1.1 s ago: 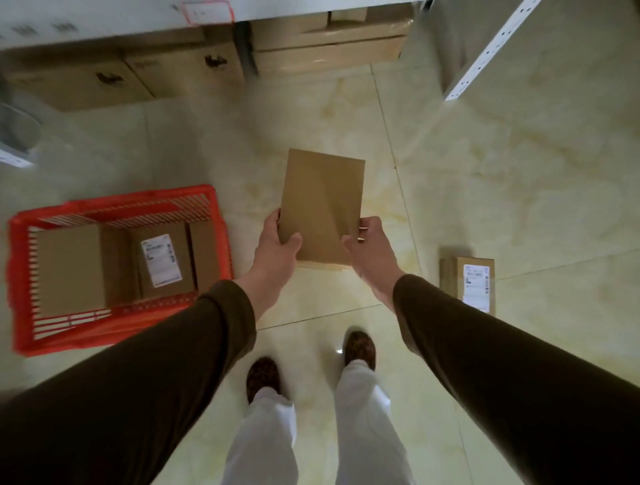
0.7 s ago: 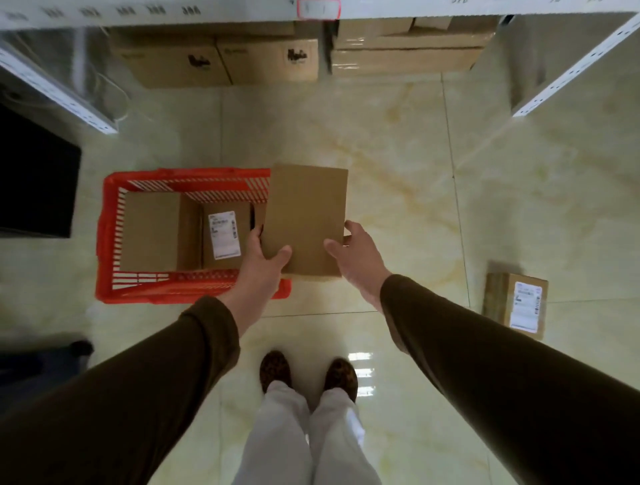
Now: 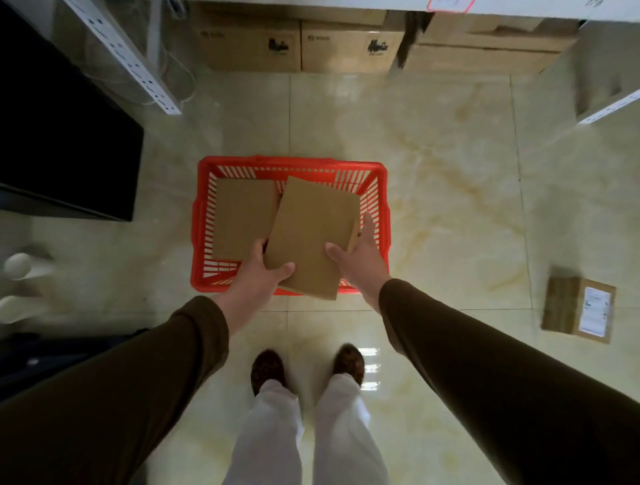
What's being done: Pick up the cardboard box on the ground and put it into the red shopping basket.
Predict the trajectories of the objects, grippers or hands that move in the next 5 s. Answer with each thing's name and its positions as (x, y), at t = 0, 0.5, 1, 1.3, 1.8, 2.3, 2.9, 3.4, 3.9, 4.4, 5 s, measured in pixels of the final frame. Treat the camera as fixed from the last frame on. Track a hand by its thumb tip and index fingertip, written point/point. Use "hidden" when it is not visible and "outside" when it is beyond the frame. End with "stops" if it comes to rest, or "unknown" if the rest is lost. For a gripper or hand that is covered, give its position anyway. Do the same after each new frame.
plain brown cardboard box: (312, 237) (320, 220) (328, 213) (330, 210) (305, 219) stops
left hand: (293, 263)/(275, 240) (290, 220)/(282, 197) (317, 190)/(313, 162) (315, 193)/(318, 165) (293, 198)/(301, 172) (289, 204)/(302, 176) (307, 219)/(311, 182) (408, 275)/(408, 235) (530, 316)/(521, 277) (630, 350)/(606, 315) (627, 331)/(596, 308)
right hand: (326, 242)/(357, 207) (349, 220)/(372, 219) (342, 239)/(374, 232) (341, 235)/(369, 234) (330, 251)/(332, 258) (328, 256)/(328, 260) (366, 245)/(374, 233) (493, 315)/(495, 299) (619, 356)/(614, 336) outside outside

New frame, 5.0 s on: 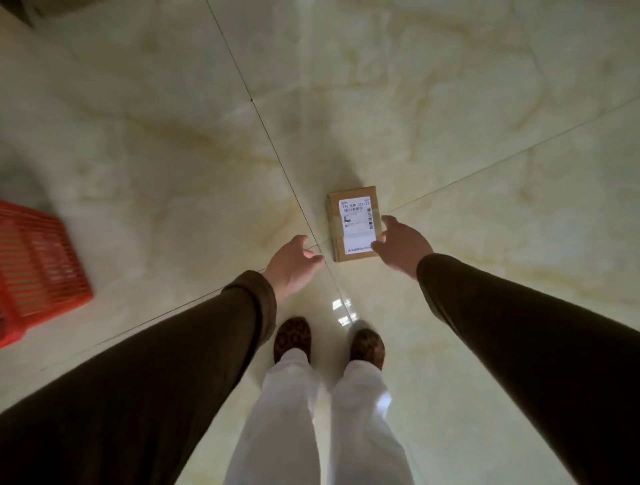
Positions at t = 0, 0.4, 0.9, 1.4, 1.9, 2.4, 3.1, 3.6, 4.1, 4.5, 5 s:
small cardboard box with white shipping label: (355, 224) (355, 225) (317, 205) (148, 229) outside outside outside outside outside outside outside
left hand: (322, 254)/(305, 235) (346, 233)/(335, 215) (301, 224)/(291, 193) (103, 270)/(88, 244) outside outside outside outside outside outside outside
right hand: (378, 242)/(383, 220) (374, 227)/(381, 207) (344, 201)/(342, 182) (137, 223)/(145, 198) outside outside outside outside outside outside outside

